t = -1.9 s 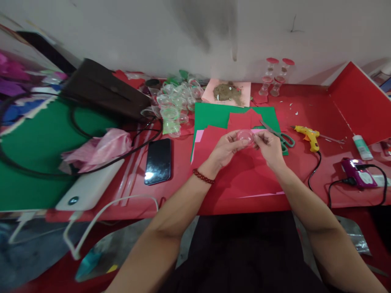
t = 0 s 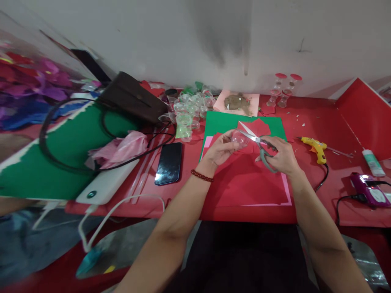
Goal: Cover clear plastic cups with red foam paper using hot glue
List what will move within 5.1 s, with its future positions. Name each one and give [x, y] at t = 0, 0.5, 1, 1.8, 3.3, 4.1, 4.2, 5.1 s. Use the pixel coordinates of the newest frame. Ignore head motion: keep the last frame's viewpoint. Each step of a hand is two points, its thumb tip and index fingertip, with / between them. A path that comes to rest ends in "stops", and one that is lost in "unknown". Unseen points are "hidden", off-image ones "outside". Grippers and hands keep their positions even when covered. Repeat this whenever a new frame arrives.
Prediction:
scissors with grey-green handles: [259, 144] [260, 145] [261, 146] [267, 141] [263, 150] [272, 143] [270, 142] [280, 150]
clear plastic cup with red foam disc: [239, 139] [238, 141] [239, 141] [239, 137] [238, 141] [241, 141] [241, 141] [253, 144]
left hand: [239, 144]/[236, 135] [238, 146]/[235, 136] [239, 147]/[237, 137] [240, 141]/[235, 131] [239, 151]/[239, 138] [238, 133]/[240, 134] [240, 135]/[240, 134] [249, 138]/[244, 148]
right hand: [255, 153]/[257, 142] [259, 153]/[256, 143] [264, 152]/[257, 144] [258, 150]/[264, 139] [264, 154]/[256, 148] [271, 146]/[270, 148] [265, 145]/[264, 147] [255, 143]/[261, 148]

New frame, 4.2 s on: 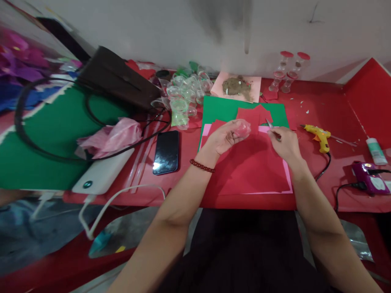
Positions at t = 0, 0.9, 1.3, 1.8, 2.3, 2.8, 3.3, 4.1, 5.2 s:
scissors with grey-green handles: [272, 130] [282, 138] stops
clear plastic cup with red foam disc: [242, 129] [254, 132] [254, 135] [256, 131] [255, 130] [256, 132] [252, 131] [259, 131] [225, 121]
jagged red foam scrap: [254, 115] [254, 115] [254, 115] [254, 115] [254, 115] [254, 115] [254, 115] [254, 115] [250, 123]
left hand: [240, 123]/[241, 121] [251, 125]/[245, 136] [253, 127]/[246, 139] [256, 139]/[254, 129] [252, 135]/[253, 123] [259, 142]/[254, 124] [260, 141]/[255, 125] [257, 141]/[258, 125] [225, 113]/[224, 116]
right hand: [267, 133]/[265, 136] [257, 131]/[263, 137] [253, 133]/[256, 136] [260, 128]/[260, 136] [261, 131]/[258, 133] [251, 139]/[254, 126] [257, 134]/[252, 126] [264, 132]/[261, 130] [242, 151]/[237, 141]

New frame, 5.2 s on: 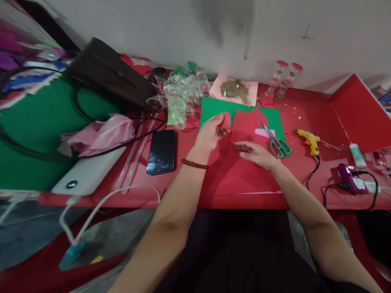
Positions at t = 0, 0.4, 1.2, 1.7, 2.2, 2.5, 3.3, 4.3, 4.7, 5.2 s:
clear plastic cup with red foam disc: [224, 123] [218, 122] [243, 135] [243, 135] [243, 135] [247, 136] [246, 144] stops
clear plastic cup: hidden hidden hidden hidden hidden [225, 124] [243, 129] [248, 134] stops
jagged red foam scrap: [249, 126] [250, 118] stops
left hand: [224, 115]/[223, 118] [217, 114]/[218, 117] [225, 119]/[227, 116] [190, 123]/[183, 123] unknown
right hand: [240, 152]/[234, 142] [239, 152]/[240, 138] [259, 137]/[255, 136] [263, 134]/[258, 133] [243, 144]/[238, 136] [250, 132]/[251, 139] [246, 139]/[250, 127] [253, 136]/[252, 137] [252, 136]/[253, 140] [253, 137]/[253, 142]

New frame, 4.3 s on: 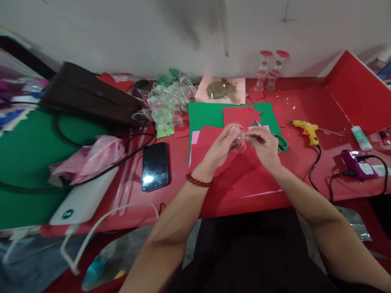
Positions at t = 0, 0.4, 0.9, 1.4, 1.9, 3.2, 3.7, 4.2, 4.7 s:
scissors with grey-green handles: [274, 138] [274, 138] [274, 138] [268, 136] [271, 134] [243, 141] [242, 140] [241, 141] [239, 143]
clear plastic cup: [238, 134] [238, 136] [237, 136] [231, 130] [227, 127] [225, 136] [220, 134] [223, 137] [222, 136]
left hand: [241, 126]/[242, 131] [239, 125]/[242, 134] [242, 127]/[243, 133] [226, 118]/[230, 122] [224, 117]/[228, 119] [219, 123]/[223, 134] [213, 117]/[218, 133] [219, 125]/[222, 135] [216, 124]/[216, 133]
right hand: [245, 135]/[244, 137] [243, 136]/[244, 140] [245, 136]/[245, 142] [262, 134]/[264, 137] [276, 142]/[276, 133] [238, 148]/[242, 137] [235, 150]/[240, 139] [235, 151]/[240, 140] [237, 149]/[239, 144]

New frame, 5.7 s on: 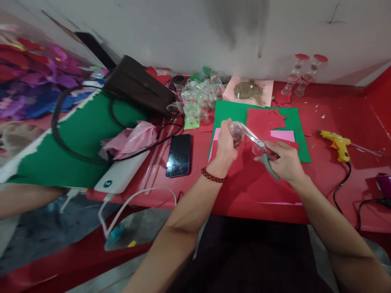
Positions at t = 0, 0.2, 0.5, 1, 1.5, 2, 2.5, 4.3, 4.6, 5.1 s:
scissors with grey-green handles: [262, 147] [261, 147] [261, 148] [261, 147] [272, 141] [269, 143] [269, 145] [270, 149] [281, 144] [294, 138]
clear plastic cup: [236, 131] [235, 132] [235, 132] [238, 127] [240, 122] [240, 123] [238, 123] [239, 127] [241, 128] [252, 128]
right hand: [257, 152]/[259, 145] [254, 154]/[259, 145] [255, 154]/[258, 147] [255, 154]/[259, 151] [266, 145]/[268, 139] [260, 147]/[265, 144] [260, 151]/[262, 151] [256, 153]/[259, 153] unknown

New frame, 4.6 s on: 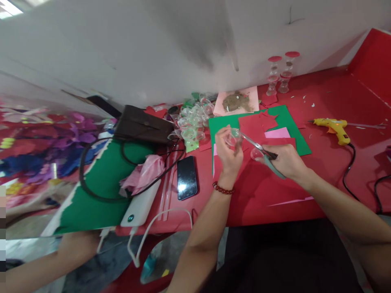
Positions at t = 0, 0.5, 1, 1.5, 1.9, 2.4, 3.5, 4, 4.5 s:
scissors with grey-green handles: [274, 142] [287, 133] [302, 139] stops
clear plastic cup: [233, 138] [243, 135] [254, 140] [259, 137] [258, 139] [258, 139] [246, 135] [256, 141] [255, 141]
left hand: [242, 137]/[231, 132] [249, 140]/[242, 130] [258, 145]/[257, 130] [268, 144]/[266, 128] [266, 147]/[263, 131] [263, 147]/[262, 131] [254, 137]/[248, 128] [256, 140]/[259, 131] [254, 137]/[260, 134]

